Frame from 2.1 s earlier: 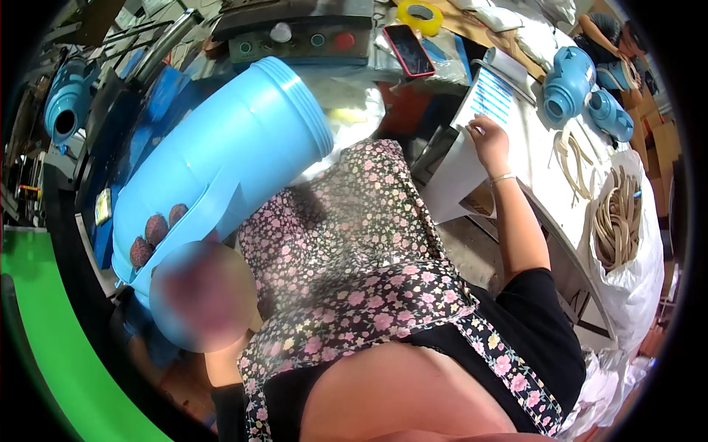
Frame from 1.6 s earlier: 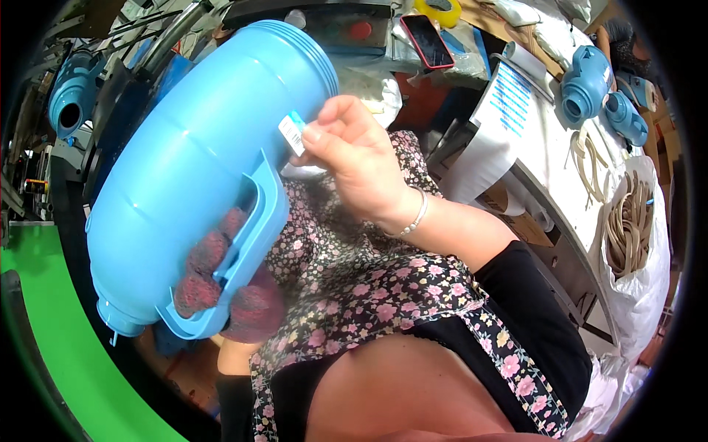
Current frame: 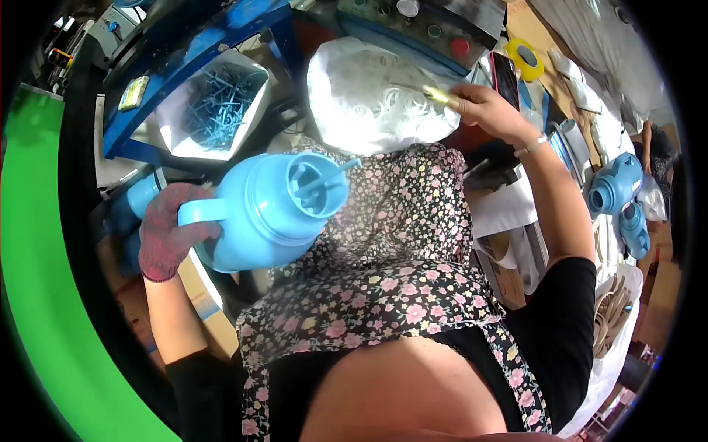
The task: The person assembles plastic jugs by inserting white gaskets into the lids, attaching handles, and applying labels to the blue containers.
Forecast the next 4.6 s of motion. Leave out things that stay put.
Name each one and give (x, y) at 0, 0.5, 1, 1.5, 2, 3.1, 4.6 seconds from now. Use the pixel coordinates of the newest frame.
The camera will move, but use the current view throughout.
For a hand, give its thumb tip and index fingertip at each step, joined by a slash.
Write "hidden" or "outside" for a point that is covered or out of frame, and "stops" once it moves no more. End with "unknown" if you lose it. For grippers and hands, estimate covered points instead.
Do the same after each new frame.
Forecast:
blue plastic jug: (271, 210) (252, 209) (217, 125) (167, 110) (175, 125) (508, 111) (419, 20)
yellow-handled knife: (436, 95) (393, 140) (401, 137) (412, 91) (426, 109) stops
left hand: (212, 227)/(204, 196) (217, 212)/(212, 183) (199, 185)/(187, 166) (141, 168)/(128, 158) (108, 243)/(115, 191) (431, 209)/(444, 95) outside
right hand: (458, 116)/(449, 106) (419, 144)/(403, 128) (400, 159)/(388, 148) (419, 97)/(416, 93) (375, 124)/(386, 125) (512, 84)/(496, 85) (592, 141)/(577, 114)

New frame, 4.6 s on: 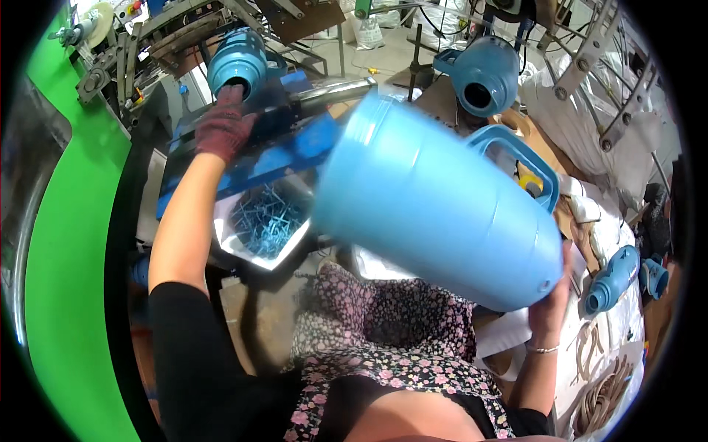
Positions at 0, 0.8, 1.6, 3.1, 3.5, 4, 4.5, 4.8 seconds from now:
blue plastic jug: (442, 204) (234, 72) (549, 247) stops
blue plastic jug: (238, 62) (204, 263) (413, 222) (494, 81) stops
blue plastic jug: (485, 75) (485, 75) (485, 75) (397, 310) (405, 310) (430, 320) (413, 312) (435, 325)
beige plastic strap handle: (592, 348) (592, 348) (592, 348) (592, 348) (592, 348) (605, 340) (583, 359) (617, 346)
left hand: (256, 121)/(244, 97) (142, 317)/(139, 310) (251, 197)/(256, 147) (293, 325)/(308, 309) (338, 266)/(352, 238) (364, 286)/(380, 281) (365, 270)/(380, 238) (380, 310)/(384, 281)
right hand: (566, 272)/(557, 251) (243, 76)/(250, 84) (484, 238)/(509, 154) (482, 119)/(470, 120) (568, 320)/(572, 313) (597, 351)/(596, 350) (564, 386)/(564, 384) (599, 358)/(601, 355)

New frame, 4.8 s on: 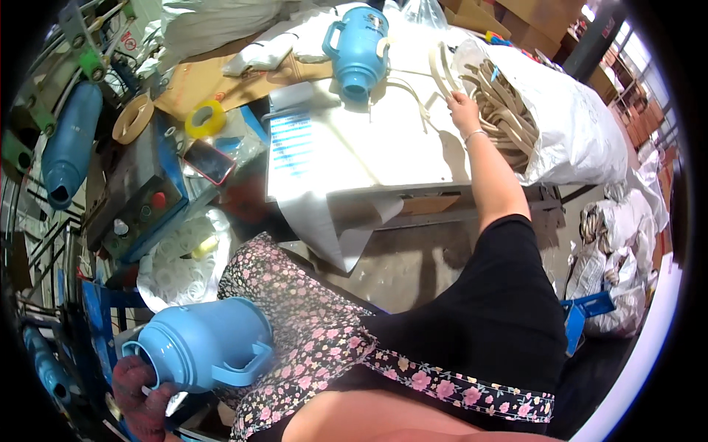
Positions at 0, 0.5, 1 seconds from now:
beige plastic strap handle: (445, 73) (430, 75) (437, 87)
left hand: (161, 388)/(143, 371) (166, 408)/(149, 392) (171, 413)/(159, 396)
right hand: (447, 98)/(446, 95) (438, 91)/(434, 90) (447, 113)/(445, 111)

